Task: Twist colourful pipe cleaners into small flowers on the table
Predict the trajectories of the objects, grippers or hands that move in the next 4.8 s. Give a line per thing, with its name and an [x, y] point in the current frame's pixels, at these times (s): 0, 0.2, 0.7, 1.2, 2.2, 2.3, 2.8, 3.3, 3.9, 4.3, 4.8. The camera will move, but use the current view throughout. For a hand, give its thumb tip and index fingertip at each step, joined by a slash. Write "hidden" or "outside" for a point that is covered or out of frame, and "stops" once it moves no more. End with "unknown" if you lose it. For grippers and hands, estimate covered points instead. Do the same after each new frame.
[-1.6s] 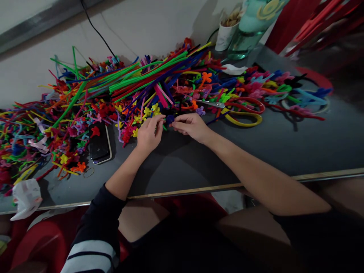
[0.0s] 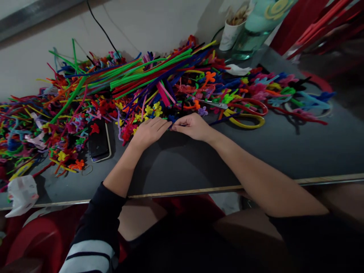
dark blue-purple pipe cleaner: [171, 127] [172, 131] [174, 128] [172, 126] [179, 124] [181, 128] [182, 121] [184, 123] [179, 123] [181, 123] [179, 127]
left hand: [165, 128]/[171, 124] [166, 130]/[168, 129] [170, 126]/[164, 136] [167, 128]/[169, 125] [177, 121]/[177, 126] [178, 120]/[177, 128] [177, 118]/[177, 127] [184, 127]/[179, 134] [180, 122]/[178, 130] [179, 124]/[179, 123] [176, 125]/[173, 130]
right hand: [170, 129]/[170, 132] [172, 133]/[171, 135] [171, 130]/[171, 132] [173, 129]/[172, 133] [179, 126]/[179, 129] [184, 132]/[181, 131] [190, 119]/[182, 117] [187, 117]/[186, 119] [183, 126]/[178, 127] [183, 125]/[180, 126] [179, 129]/[178, 129]

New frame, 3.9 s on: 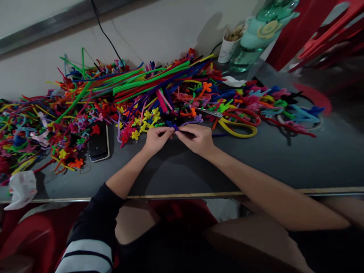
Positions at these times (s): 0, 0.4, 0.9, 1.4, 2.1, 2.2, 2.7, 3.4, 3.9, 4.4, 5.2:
dark blue-purple pipe cleaner: [175, 128] [177, 128] [175, 132] [165, 123] [174, 136] [174, 135] [173, 127] [173, 131] [173, 127] stops
left hand: [176, 127]/[174, 135] [175, 130]/[175, 128] [172, 130]/[170, 134] [162, 118]/[165, 121] [165, 136]/[173, 134] [165, 136]/[172, 135] [170, 124]/[168, 135] [171, 131]/[169, 134] [172, 122]/[171, 127] [169, 120]/[171, 123] [170, 118]/[172, 126]
right hand: [178, 132]/[174, 132] [179, 131]/[176, 131] [175, 134]/[175, 134] [167, 125]/[167, 126] [173, 136]/[176, 137] [173, 136]/[175, 137] [174, 131]/[172, 132] [173, 131]/[173, 133] [175, 127]/[174, 129] stops

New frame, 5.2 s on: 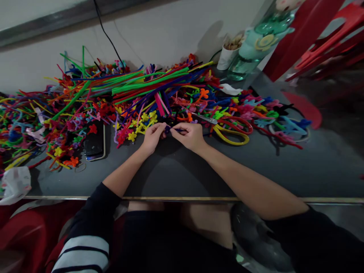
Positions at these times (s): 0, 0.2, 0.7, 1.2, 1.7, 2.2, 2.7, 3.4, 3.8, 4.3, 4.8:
dark blue-purple pipe cleaner: [168, 130] [165, 129] [165, 130] [167, 129] [166, 128] [165, 127] [168, 128] [171, 121] [167, 128] [171, 127] [167, 128]
left hand: [166, 123]/[168, 131] [164, 122]/[167, 129] [164, 126]/[167, 127] [167, 129]/[168, 127] [164, 127]/[166, 125] [161, 126]/[161, 128] [165, 126]/[165, 128] [164, 126]/[164, 128] [163, 126]/[165, 126] [167, 130]/[168, 130] [167, 131]/[163, 128]
right hand: [171, 130]/[169, 133] [170, 131]/[168, 134] [168, 130]/[167, 134] [168, 131]/[168, 135] [170, 128]/[166, 125] [169, 126]/[167, 123] [172, 126]/[170, 126] [181, 120]/[175, 118] [171, 129]/[166, 127] [178, 120]/[174, 121] [170, 130]/[164, 131]

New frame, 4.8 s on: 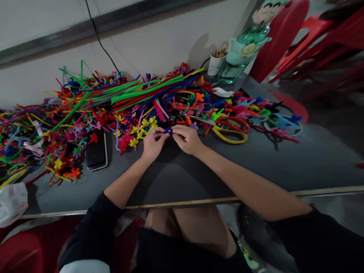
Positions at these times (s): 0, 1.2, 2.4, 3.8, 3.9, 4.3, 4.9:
dark blue-purple pipe cleaner: [169, 131] [169, 140] [169, 135] stops
left hand: [169, 134]/[164, 132] [164, 141]/[168, 140] [169, 134]/[167, 142] [167, 130]/[170, 133] [166, 131]/[169, 132] [166, 133]/[167, 133] [162, 127]/[160, 130]
right hand: [172, 133]/[166, 134] [169, 143]/[171, 145] [171, 136]/[169, 136] [174, 133]/[173, 136] [174, 133]/[173, 135] [172, 133]/[170, 134] [229, 136]/[229, 124]

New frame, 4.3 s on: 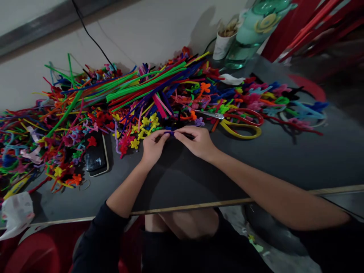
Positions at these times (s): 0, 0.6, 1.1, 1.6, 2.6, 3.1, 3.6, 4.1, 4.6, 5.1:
dark blue-purple pipe cleaner: [172, 133] [171, 131] [170, 131] [167, 132] [164, 133] [165, 133] [164, 131] [169, 132] [172, 133] [173, 133]
scissors with red and yellow handles: [229, 119] [228, 121] [247, 113] [208, 118] [186, 138] [187, 136] [188, 133] [208, 107] [226, 112] [226, 112]
left hand: [168, 132]/[170, 132] [164, 126]/[162, 129] [164, 127]/[165, 129] [160, 126]/[161, 130] [160, 125]/[159, 132] [162, 126]/[161, 131] [162, 126]/[161, 130] [164, 128]/[163, 130] [169, 131]/[167, 130] [172, 135]/[170, 135]
right hand: [176, 132]/[173, 133] [238, 130]/[239, 117] [251, 126]/[257, 118] [192, 130]/[197, 126] [181, 149]/[186, 136] [180, 142]/[186, 135] [180, 141]/[189, 132] [207, 113]/[214, 102] [181, 128]/[176, 123] [181, 132]/[177, 131]

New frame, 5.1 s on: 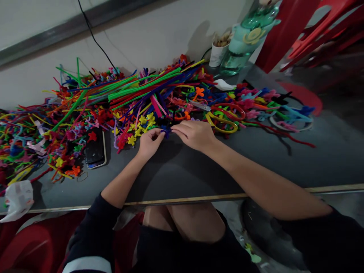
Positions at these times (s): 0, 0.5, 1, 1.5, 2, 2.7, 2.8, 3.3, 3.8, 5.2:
dark blue-purple pipe cleaner: [168, 131] [170, 132] [172, 138] [167, 132] [167, 132] [168, 139] [169, 140] [170, 134] stops
left hand: [166, 133]/[165, 134] [168, 134]/[168, 133] [175, 144]/[170, 142] [171, 137]/[167, 136] [165, 132]/[168, 140] [163, 141]/[167, 137] [163, 142]/[167, 139] [168, 136]/[167, 140] [165, 138]/[168, 133] [167, 133]/[163, 142]
right hand: [174, 130]/[171, 130] [176, 130]/[171, 130] [173, 132]/[173, 134] [172, 134]/[165, 136] [169, 134]/[167, 134] [168, 141]/[169, 143] [169, 141]/[169, 143] [172, 135]/[170, 134] [171, 137]/[170, 136] [168, 135]/[171, 137]

